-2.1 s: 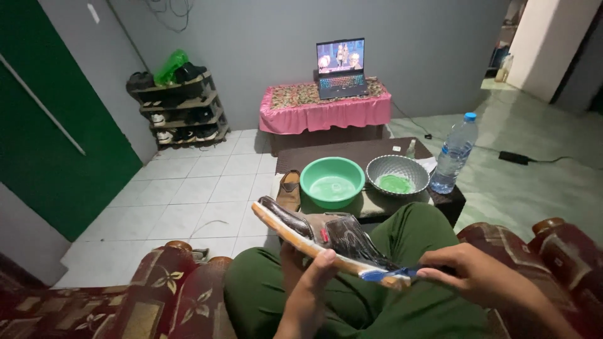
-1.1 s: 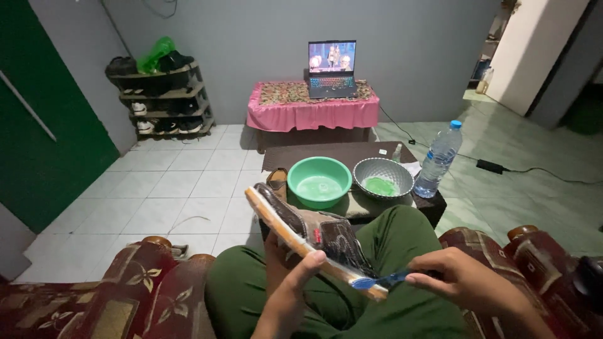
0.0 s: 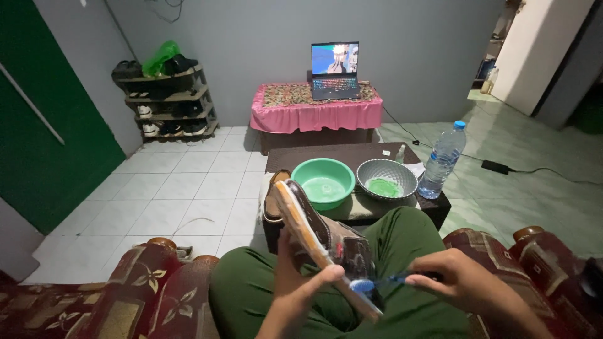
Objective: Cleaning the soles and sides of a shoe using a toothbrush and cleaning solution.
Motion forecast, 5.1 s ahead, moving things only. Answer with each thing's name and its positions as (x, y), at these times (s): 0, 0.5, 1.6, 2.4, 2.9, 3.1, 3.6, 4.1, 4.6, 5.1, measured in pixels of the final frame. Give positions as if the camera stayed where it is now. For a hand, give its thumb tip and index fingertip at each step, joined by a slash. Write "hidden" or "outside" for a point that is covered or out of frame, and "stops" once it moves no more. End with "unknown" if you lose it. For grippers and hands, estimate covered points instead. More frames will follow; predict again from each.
brown slip-on shoe: (328, 246) (325, 243) (314, 240) (283, 228) (280, 229) (289, 233) (302, 248) (310, 250) (305, 248) (312, 251)
blue toothbrush: (396, 279) (386, 276) (391, 292) (406, 267) (413, 257) (405, 271) (418, 278) (421, 278) (422, 276) (422, 286)
left hand: (340, 270)/(303, 225) (333, 262)/(294, 217) (318, 259)/(286, 210) (285, 240)/(254, 216) (275, 244)/(255, 223) (284, 247)/(268, 223) (255, 249)/(288, 225) (298, 270)/(273, 252) (261, 250)/(294, 224) (272, 254)/(298, 235)
right hand: (405, 284)/(418, 289) (398, 282)/(404, 286) (400, 294)/(408, 296) (417, 272)/(415, 278) (419, 264)/(415, 271) (412, 274)/(409, 276) (417, 283)/(416, 288) (423, 284)/(423, 288) (425, 282)/(425, 288) (425, 289)/(421, 293)

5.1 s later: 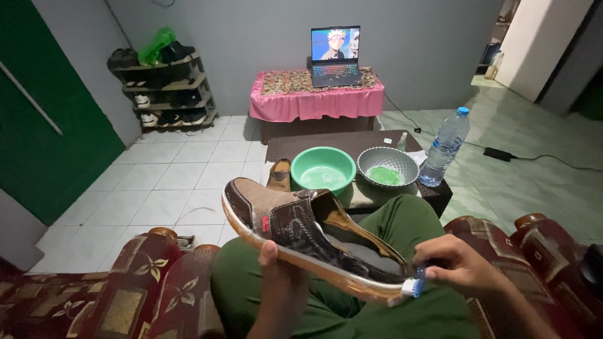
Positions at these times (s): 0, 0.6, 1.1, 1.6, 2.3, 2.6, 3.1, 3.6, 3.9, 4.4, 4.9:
brown slip-on shoe: (311, 238) (309, 236) (318, 242) (317, 239) (314, 240) (318, 240) (321, 243) (337, 242) stops
blue toothbrush: (421, 272) (418, 278) (422, 282) (426, 283) (407, 278) (407, 280) (403, 278) (402, 247) (390, 267) (402, 242) (396, 263)
left hand: (270, 240)/(297, 222) (266, 235)/(300, 220) (267, 234)/(301, 211) (273, 239)/(302, 220) (269, 230)/(317, 212) (280, 231)/(322, 216) (292, 245)/(315, 246) (294, 249)/(302, 245) (303, 260)/(299, 249) (300, 261)/(297, 251) (308, 265)/(301, 252)
right hand: (424, 274)/(419, 279) (421, 277)/(413, 281) (424, 282)/(419, 286) (428, 282)/(421, 280) (407, 281)/(413, 277) (408, 281)/(413, 278) (405, 281)/(410, 275) (406, 250)/(406, 255) (396, 269)/(394, 267) (406, 248)/(401, 251) (402, 264)/(397, 262)

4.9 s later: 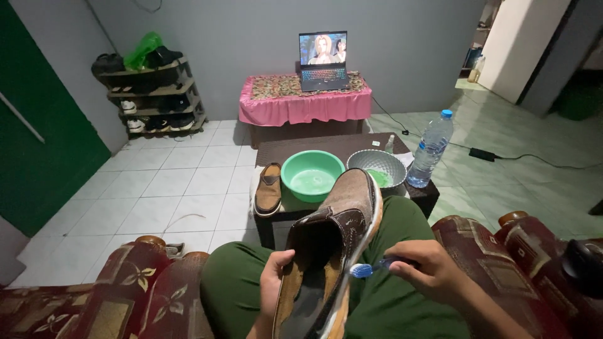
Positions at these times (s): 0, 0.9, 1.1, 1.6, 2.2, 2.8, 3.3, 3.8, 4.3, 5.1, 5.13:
brown slip-on shoe: (329, 250) (329, 249) (330, 249) (330, 250) (331, 251) (332, 247) (332, 240) stops
blue toothbrush: (385, 264) (385, 263) (384, 263) (385, 263) (384, 266) (386, 265) (407, 236) (392, 254) (413, 223) (411, 229) (411, 229)
right hand: (391, 265)/(387, 263) (387, 267)/(386, 266) (388, 267)/(385, 266) (388, 267)/(386, 266) (387, 268)/(384, 268) (389, 268)/(386, 268) (409, 242)/(405, 246) (398, 257)/(394, 256) (417, 231)/(415, 243) (413, 235)/(412, 248) (413, 235)/(411, 248)

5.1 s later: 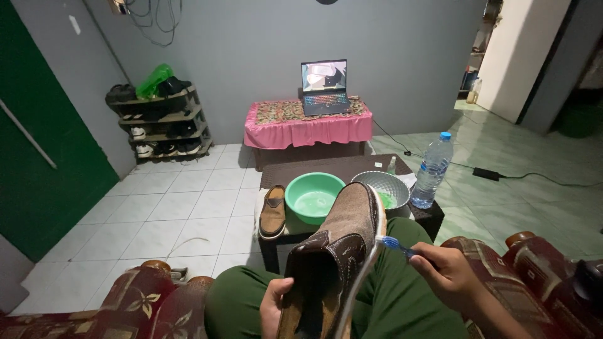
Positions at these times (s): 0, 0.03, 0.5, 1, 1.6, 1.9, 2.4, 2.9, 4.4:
brown slip-on shoe: (334, 260) (335, 260) (331, 258) (340, 262) (350, 266) stops
blue toothbrush: (410, 251) (410, 252) (414, 245) (418, 236) (420, 252) (424, 236) (418, 257) (426, 244) (422, 244)
left hand: (303, 295)/(293, 286) (303, 295)/(293, 286) (286, 278)/(304, 274) (291, 279)/(303, 280) (295, 292)/(308, 284) (297, 295)/(297, 298) (306, 301)/(299, 293) (293, 291)/(294, 296) (294, 293)/(297, 290)
right hand: (412, 258)/(412, 271) (412, 258)/(412, 271) (416, 254)/(416, 267) (421, 249)/(428, 269) (425, 260)/(430, 274) (428, 246)/(433, 264) (421, 260)/(429, 271) (429, 247)/(433, 264) (425, 250)/(435, 265)

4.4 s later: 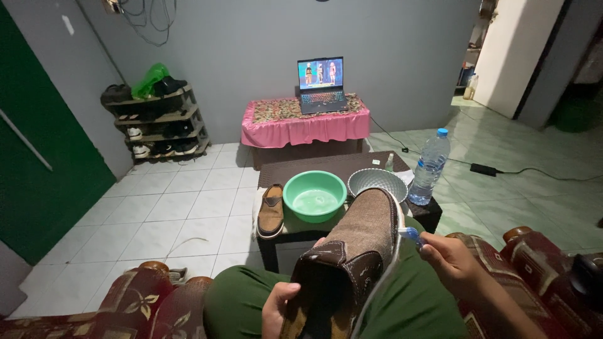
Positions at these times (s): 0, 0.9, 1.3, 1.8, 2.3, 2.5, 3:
blue toothbrush: (420, 241) (423, 234) (421, 236) (412, 250) (416, 254) (426, 228) (425, 225)
left hand: (294, 292)/(296, 289) (292, 281)/(318, 270) (293, 282)/(323, 245) (294, 280)/(317, 264) (297, 295)/(295, 288) (295, 288)/(305, 275) (293, 281)/(305, 279)
right hand: (423, 247)/(434, 262) (427, 245)/(439, 264) (425, 245)/(432, 263) (418, 259)/(427, 275) (423, 258)/(435, 271) (431, 237)/(448, 262) (431, 235)/(447, 261)

